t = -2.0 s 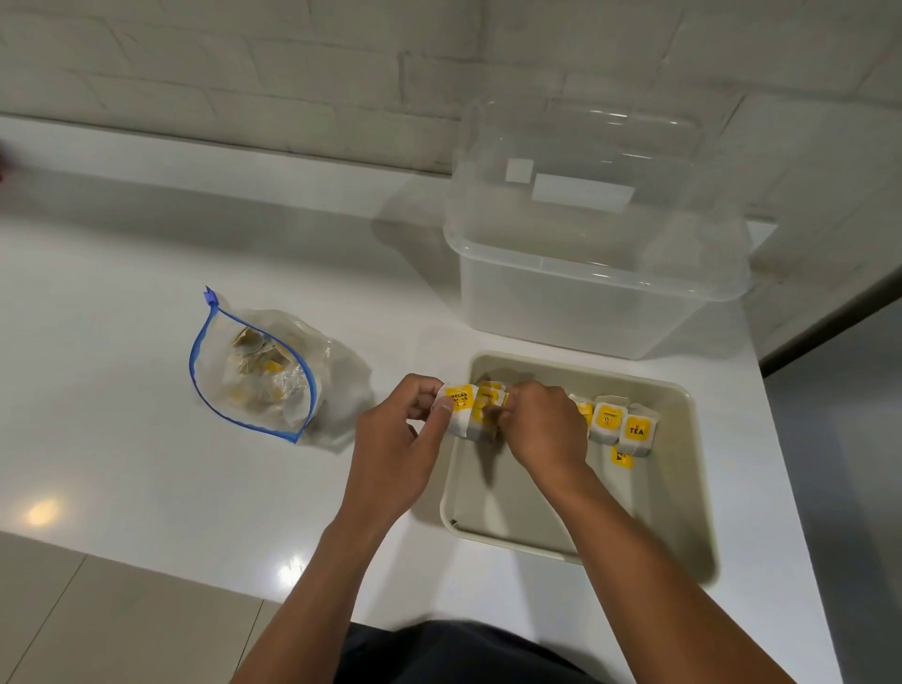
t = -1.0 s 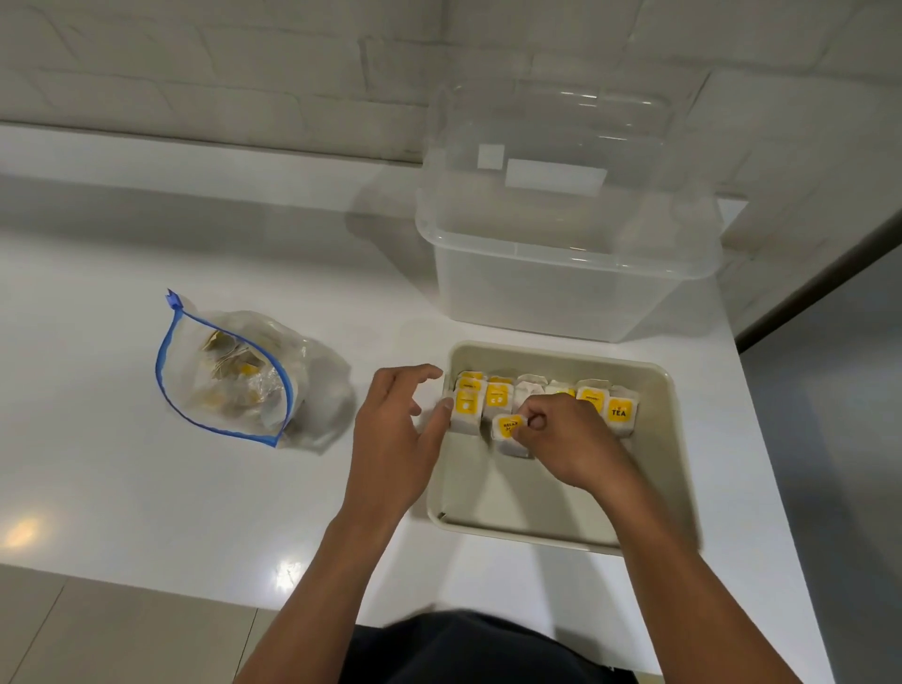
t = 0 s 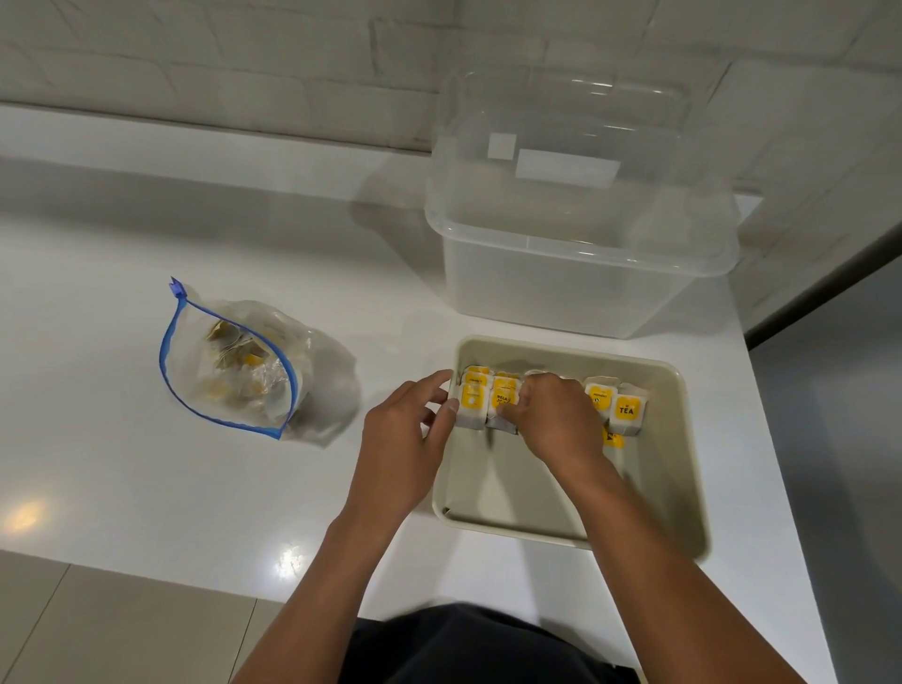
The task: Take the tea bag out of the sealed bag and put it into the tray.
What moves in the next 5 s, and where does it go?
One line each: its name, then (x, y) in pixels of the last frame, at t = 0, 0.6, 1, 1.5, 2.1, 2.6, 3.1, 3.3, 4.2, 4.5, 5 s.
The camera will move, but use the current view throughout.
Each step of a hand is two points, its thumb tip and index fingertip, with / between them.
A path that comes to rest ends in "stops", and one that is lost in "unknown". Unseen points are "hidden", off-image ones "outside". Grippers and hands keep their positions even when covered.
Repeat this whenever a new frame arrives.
clear zip bag with blue seal: (237, 364) (237, 364) (237, 364) (237, 364) (243, 356) (202, 355) (202, 368) (226, 371) (222, 379) (193, 377) (196, 381)
tea bag with yellow tag: hidden hidden hidden hidden hidden (188, 344) (161, 376) (149, 370) (179, 364) (167, 338) (151, 364)
tea bag with yellow tag: hidden hidden hidden hidden hidden hidden hidden hidden hidden (114, 360) (144, 387)
left hand: (451, 402)/(453, 372) (451, 397)/(452, 369) (426, 388)/(436, 373) (179, 380)/(170, 352) (172, 376)/(190, 316) (188, 368)/(200, 364) (144, 369)/(154, 391) (125, 364)/(148, 386) (159, 354)/(166, 381) (140, 332)/(152, 347) (133, 357)/(140, 359)
right hand: (502, 401)/(523, 401) (521, 399)/(531, 416) (452, 375)/(451, 391) (209, 378)/(199, 375) (274, 342)/(260, 351) (205, 347)/(196, 356) (206, 381)/(184, 374) (212, 337)/(216, 354) (225, 370)/(194, 385) (164, 337)/(177, 364) (202, 374)/(188, 398)

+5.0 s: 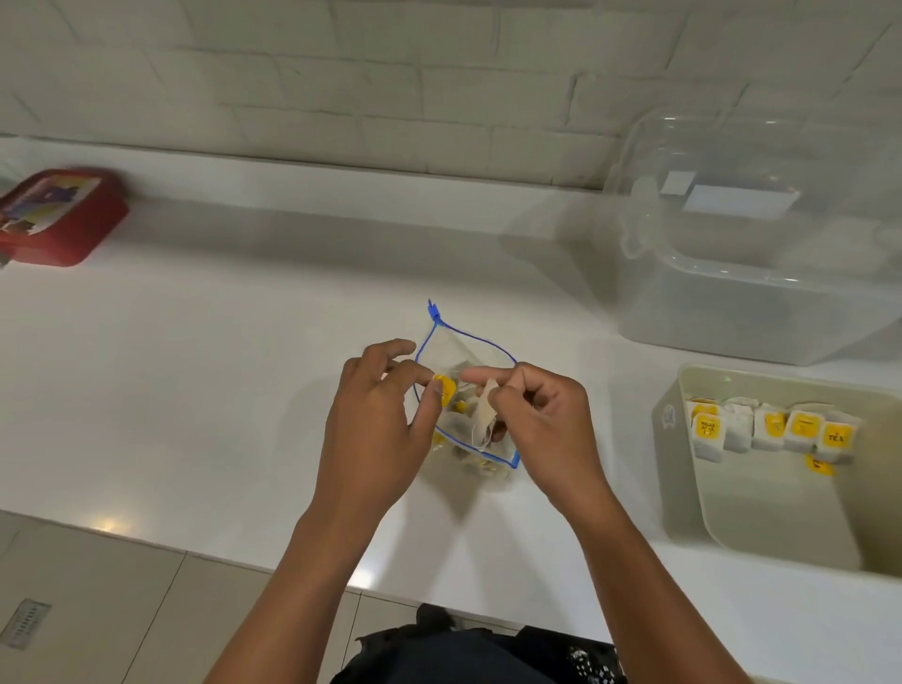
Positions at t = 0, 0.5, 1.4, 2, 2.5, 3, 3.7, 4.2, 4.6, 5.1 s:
tea bag with yellow tag: (444, 391) (538, 374) (758, 432) (767, 440) (758, 440) (763, 437) (795, 458) (786, 448) (775, 447) (777, 446)
tea bag with yellow tag: (485, 413) (574, 389) (806, 459) (743, 450) (739, 440) stops
left hand: (432, 385)/(432, 386) (526, 361)/(517, 376) (750, 409)/(766, 410) (756, 429)/(767, 434) (753, 431)/(763, 436) (766, 428)/(769, 428) (756, 473)/(756, 464) (746, 475)/(751, 449) (751, 476)/(748, 451) (753, 479)/(744, 453)
right hand: (498, 400)/(505, 423) (582, 391)/(583, 379) (810, 455)/(814, 447) (752, 442)/(759, 448) (750, 422)/(753, 424) (810, 427)/(799, 424) (812, 461)/(793, 460) (797, 455)/(837, 467) (775, 444)/(816, 463) (781, 441)/(827, 465)

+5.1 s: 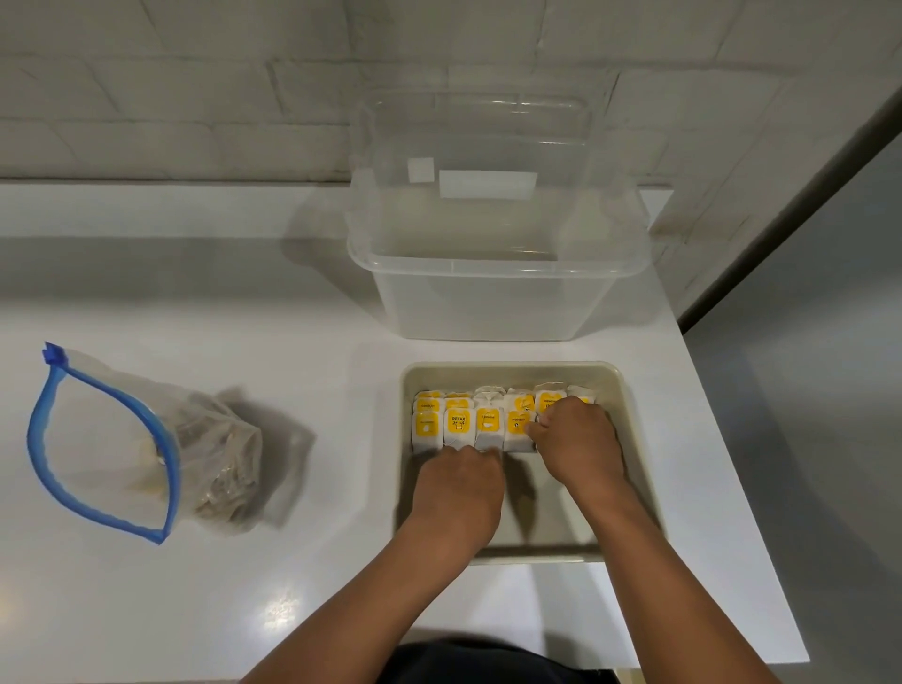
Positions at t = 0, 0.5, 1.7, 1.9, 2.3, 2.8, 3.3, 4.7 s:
clear zip bag with blue seal: (147, 450) (147, 450) (147, 450) (147, 450) (147, 450) (147, 450) (147, 450) (118, 478)
left hand: (489, 470)/(490, 443) (490, 472)/(491, 450) (491, 462)/(495, 428) (491, 460)/(494, 427) (497, 455)/(501, 432) (281, 448)/(291, 445) (101, 495)/(84, 448) (53, 505)/(53, 468)
right hand: (529, 423)/(555, 443) (511, 441)/(535, 447) (536, 426)/(543, 432) (536, 426)/(545, 432) (532, 413)/(555, 446) (299, 441)/(281, 444) (135, 472)/(117, 474) (71, 473)/(54, 495)

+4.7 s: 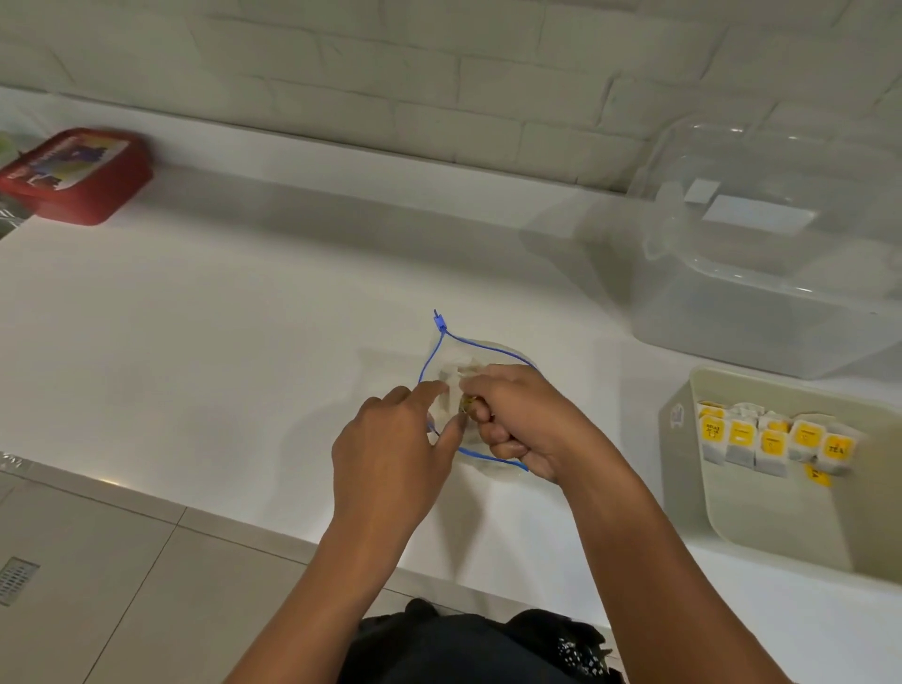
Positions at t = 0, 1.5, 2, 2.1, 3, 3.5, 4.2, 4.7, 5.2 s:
tea bag with yellow tag: (469, 405) (471, 390) (592, 378) (645, 393) (810, 461) (824, 459) (822, 455) (864, 480) (857, 472)
tea bag with yellow tag: hidden (507, 389) (655, 393) (699, 404) (823, 481) (805, 458) stops
left hand: (463, 409)/(449, 380) (459, 388)/(460, 388) (579, 372)/(566, 383) (629, 382)/(618, 388) (798, 453)/(802, 447) (814, 459)/(804, 455) (809, 454)/(807, 456) (853, 474)/(854, 471) (834, 454)/(827, 452)
right hand: (469, 387)/(474, 400) (517, 379)/(521, 396) (664, 386)/(672, 396) (713, 397)/(722, 406) (847, 483)/(833, 472) (838, 463)/(824, 451) (852, 473)/(829, 469) outside outside

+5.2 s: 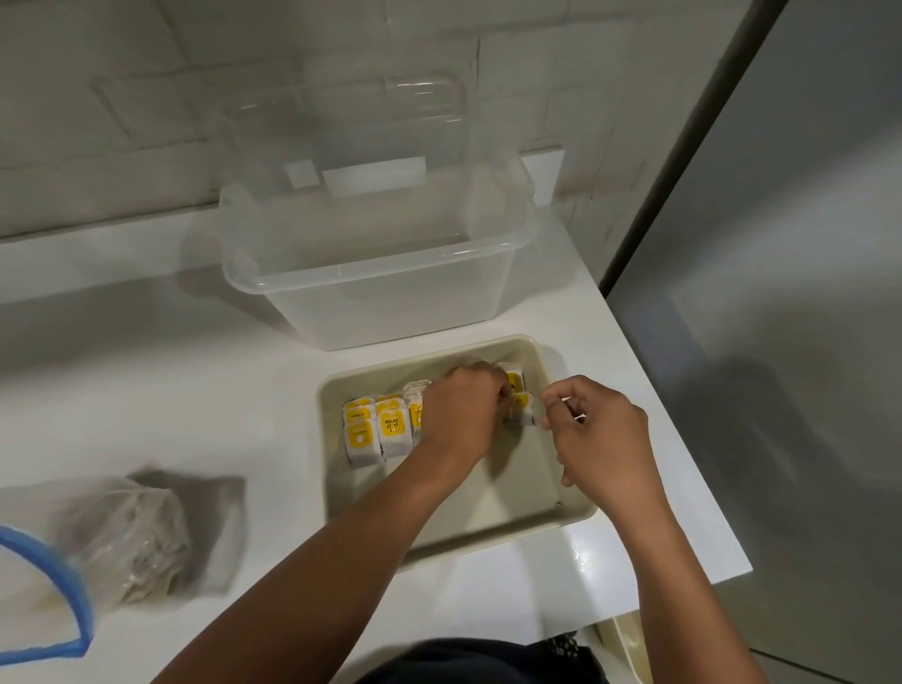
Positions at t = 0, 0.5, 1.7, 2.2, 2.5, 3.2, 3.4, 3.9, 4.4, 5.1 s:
clear zip bag with blue seal: (85, 557) (85, 557) (85, 557) (85, 557) (67, 556) (79, 568) (88, 575) (122, 572) (137, 574) (64, 587)
left hand: (499, 397)/(496, 397) (500, 384)/(472, 387) (150, 583)/(145, 578) outside outside outside outside outside outside outside
right hand: (561, 400)/(539, 406) (536, 428)/(520, 439) (171, 542)/(158, 554) outside (30, 565)/(11, 542) outside/(6, 577) outside (72, 603)/(73, 587) (70, 555)/(56, 582) outside

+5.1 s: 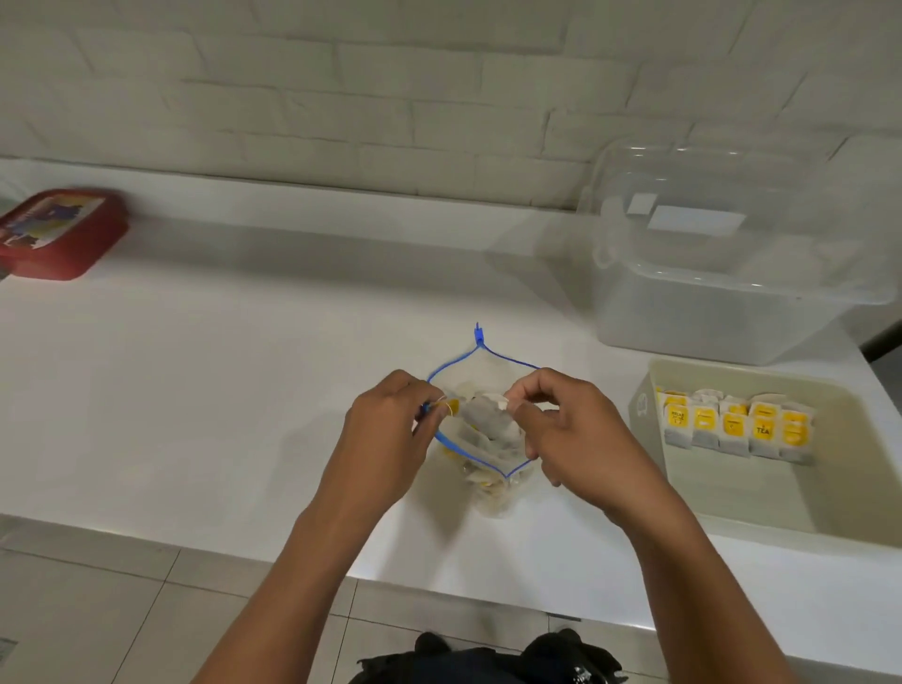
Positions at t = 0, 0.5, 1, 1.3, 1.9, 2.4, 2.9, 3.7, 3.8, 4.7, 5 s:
tea bag with yellow tag: (450, 408) (466, 397) (591, 410) (673, 424) (649, 442) (659, 431) (657, 429) (666, 431) (674, 426) (687, 453) (681, 444)
plain white tea bag: (488, 415) (520, 403) (653, 407) (732, 425) (684, 469) (669, 440) (667, 432) stops
left hand: (439, 406)/(441, 410) (454, 395)/(455, 395) (577, 398)/(582, 404) (665, 409)/(669, 413) (646, 440)/(648, 447) (656, 428)/(655, 438) (653, 429)/(654, 438) (660, 429)/(662, 440) (673, 425)/(674, 436) (671, 434)/(660, 411) (669, 436)/(657, 419)
right hand: (514, 403)/(507, 412) (544, 381)/(533, 378) (663, 378)/(645, 368) (729, 396)/(719, 384) (681, 458)/(678, 457) (668, 430)/(672, 430) (664, 409)/(672, 404) (678, 447)/(662, 451) (689, 448)/(671, 451) (700, 454)/(706, 461) (694, 446)/(704, 453)

